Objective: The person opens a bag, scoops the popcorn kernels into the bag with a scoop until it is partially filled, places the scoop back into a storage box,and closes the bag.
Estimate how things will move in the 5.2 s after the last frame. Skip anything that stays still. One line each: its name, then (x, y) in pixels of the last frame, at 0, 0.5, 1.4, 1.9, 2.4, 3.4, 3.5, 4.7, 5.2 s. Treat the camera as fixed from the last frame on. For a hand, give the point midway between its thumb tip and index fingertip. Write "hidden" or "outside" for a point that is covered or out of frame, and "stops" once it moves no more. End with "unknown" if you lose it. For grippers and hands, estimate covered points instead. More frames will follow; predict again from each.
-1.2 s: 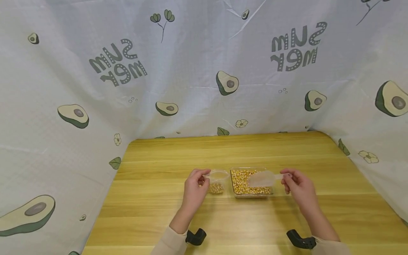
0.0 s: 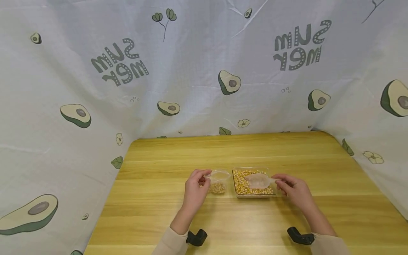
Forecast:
translucent plastic scoop: (260, 181) (260, 181) (262, 182) (262, 179) (262, 179) (244, 173) (241, 173) (235, 172) (235, 172)
right hand: (283, 180) (283, 180) (285, 181) (288, 180) (289, 180) (270, 172) (268, 172) (261, 167) (261, 167)

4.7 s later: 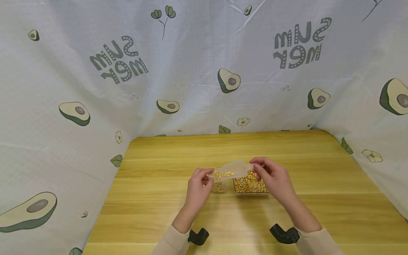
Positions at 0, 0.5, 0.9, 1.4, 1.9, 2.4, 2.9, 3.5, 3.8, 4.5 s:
translucent plastic scoop: (234, 170) (234, 170) (234, 170) (243, 169) (255, 168) (267, 174) (273, 178) (269, 179) (267, 180) (264, 181)
right hand: (260, 165) (260, 165) (261, 165) (271, 165) (283, 166) (295, 171) (299, 173) (291, 175) (288, 177) (285, 180)

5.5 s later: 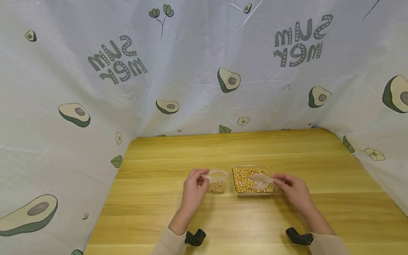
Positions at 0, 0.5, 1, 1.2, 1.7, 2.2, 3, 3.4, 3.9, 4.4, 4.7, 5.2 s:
translucent plastic scoop: (262, 181) (262, 182) (262, 180) (263, 179) (262, 178) (261, 175) (243, 171) (236, 171) (234, 172) stops
right hand: (282, 179) (284, 180) (286, 180) (287, 179) (288, 178) (287, 176) (269, 170) (263, 169) (261, 169) (259, 168) stops

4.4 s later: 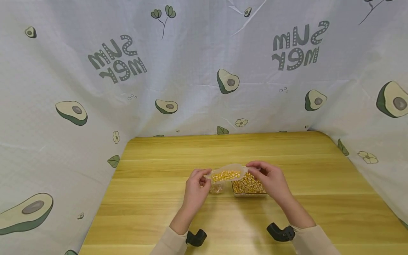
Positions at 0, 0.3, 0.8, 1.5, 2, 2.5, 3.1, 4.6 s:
translucent plastic scoop: (230, 173) (230, 173) (230, 171) (238, 169) (255, 173) (263, 178) (269, 178) (256, 182)
right hand: (256, 168) (255, 168) (255, 167) (266, 169) (282, 174) (290, 177) (293, 175) (279, 179)

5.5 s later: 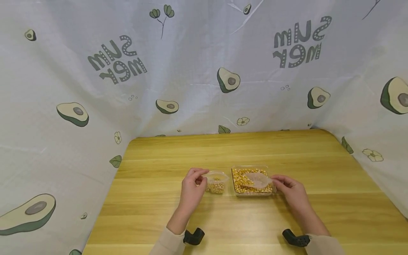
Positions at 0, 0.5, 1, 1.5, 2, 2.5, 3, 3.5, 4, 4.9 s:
translucent plastic scoop: (257, 181) (257, 180) (257, 180) (259, 180) (256, 174) (241, 174) (235, 173) (232, 174) stops
right hand: (281, 179) (281, 180) (281, 181) (285, 180) (281, 175) (268, 173) (262, 170) (259, 170) (258, 168) (256, 168)

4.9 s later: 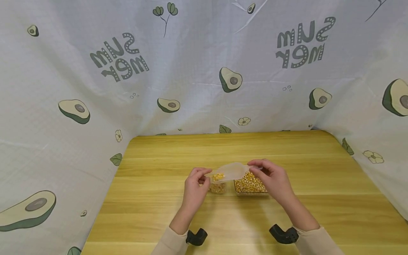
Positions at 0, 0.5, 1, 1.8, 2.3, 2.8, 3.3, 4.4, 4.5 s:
translucent plastic scoop: (232, 172) (234, 171) (240, 171) (264, 175) (269, 178) (270, 179) (265, 182) (258, 183) (258, 183)
right hand: (258, 168) (260, 168) (268, 169) (291, 174) (295, 175) (295, 176) (288, 178) (280, 181) (280, 181)

